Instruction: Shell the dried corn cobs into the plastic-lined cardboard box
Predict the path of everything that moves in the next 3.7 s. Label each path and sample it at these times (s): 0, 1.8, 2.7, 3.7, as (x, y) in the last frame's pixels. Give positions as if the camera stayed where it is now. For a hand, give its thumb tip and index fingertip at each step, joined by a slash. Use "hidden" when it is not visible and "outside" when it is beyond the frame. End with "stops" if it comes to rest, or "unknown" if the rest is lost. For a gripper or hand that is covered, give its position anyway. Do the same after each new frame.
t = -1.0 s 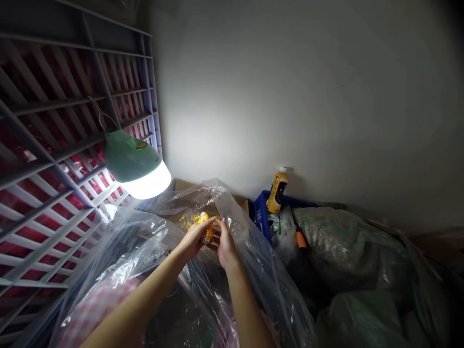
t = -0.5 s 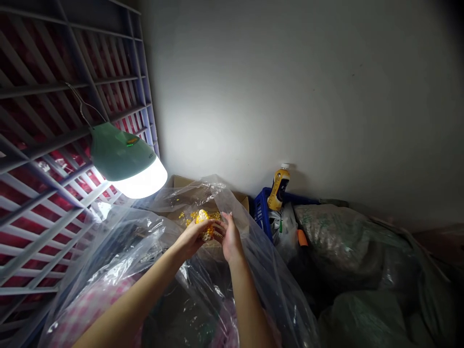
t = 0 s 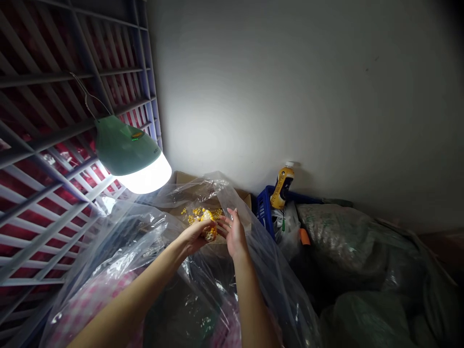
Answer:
yellow dried corn cob: (210, 230) (209, 216) (214, 214) (213, 220)
left hand: (216, 223)/(215, 219) (208, 206)/(208, 203) (211, 213)/(214, 220) (206, 216)/(212, 233)
right hand: (236, 209)/(227, 208) (211, 216)/(207, 212) (220, 211)/(218, 209) (228, 208)/(216, 215)

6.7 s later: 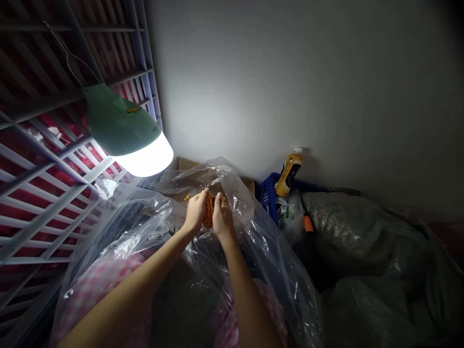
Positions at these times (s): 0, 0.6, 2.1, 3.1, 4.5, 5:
yellow dried corn cob: (209, 210) (214, 211) (213, 210) (203, 201) (220, 204) (220, 207)
left hand: (210, 190)/(212, 199) (220, 195)/(220, 210) (210, 188)/(215, 201) (196, 183)/(208, 191) (218, 192)/(216, 188) (221, 202)/(215, 212)

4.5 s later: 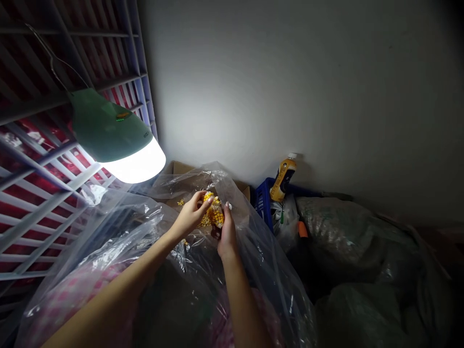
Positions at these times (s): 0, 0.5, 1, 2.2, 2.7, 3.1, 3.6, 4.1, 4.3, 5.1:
yellow dried corn cob: (214, 211) (214, 214) (217, 216) (212, 218) (210, 219) (213, 221) (213, 216) (210, 222) (213, 221) (215, 221)
left hand: (212, 199)/(210, 194) (215, 209)/(209, 219) (216, 221)/(214, 227) (211, 219)/(214, 228) (208, 217)/(211, 231) (208, 212)/(210, 221) (214, 212)/(211, 225) (202, 205)/(207, 212) (210, 206)/(212, 213) (214, 209)/(218, 207)

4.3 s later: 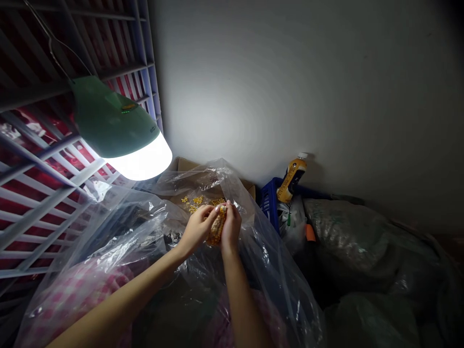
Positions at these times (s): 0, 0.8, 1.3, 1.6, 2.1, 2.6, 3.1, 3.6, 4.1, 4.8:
left hand: (217, 206)/(218, 214) (221, 209)/(225, 207) (218, 214)/(221, 213) (218, 207)/(222, 210) (215, 213)/(220, 213) (214, 217)/(219, 218) (217, 215)/(214, 224) (219, 212)/(222, 215) (220, 212)/(223, 213) (217, 210)/(217, 221)

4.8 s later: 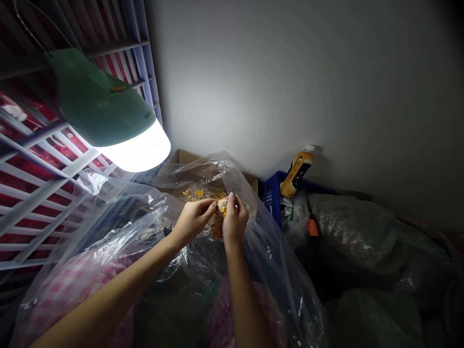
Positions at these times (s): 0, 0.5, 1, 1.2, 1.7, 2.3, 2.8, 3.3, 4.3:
yellow dried corn cob: (221, 213) (221, 212) (223, 215) (222, 216) (218, 211) (218, 208) (212, 204) (214, 207) (221, 207)
left hand: (218, 204)/(217, 216) (221, 213)/(225, 209) (220, 206)/(224, 202) (213, 201)/(214, 190) (219, 203)/(219, 203) (219, 202)/(221, 199) (212, 198)/(214, 206) (206, 193)/(209, 202) (217, 203)/(214, 217)
right hand: (233, 194)/(224, 201) (232, 194)/(223, 200) (239, 194)/(224, 198) (239, 194)/(223, 198) (229, 194)/(215, 197) (230, 193)/(213, 198) (225, 195)/(213, 197) (230, 195)/(218, 192) (236, 198)/(220, 197)

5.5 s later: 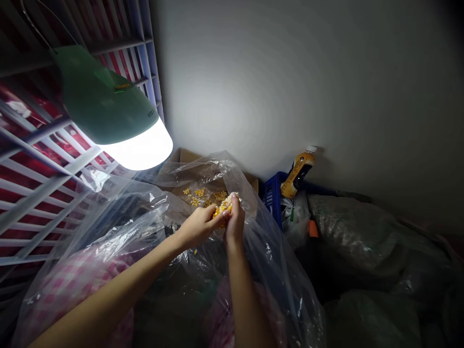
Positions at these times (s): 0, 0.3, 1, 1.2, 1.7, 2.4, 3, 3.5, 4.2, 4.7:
left hand: (227, 214)/(214, 224) (223, 208)/(214, 225) (217, 200)/(215, 217) (223, 206)/(211, 230) (219, 205)/(217, 210) (213, 203)/(216, 199) (223, 209)/(221, 222) (218, 203)/(217, 215) (212, 196)/(221, 223) (224, 212)/(220, 226)

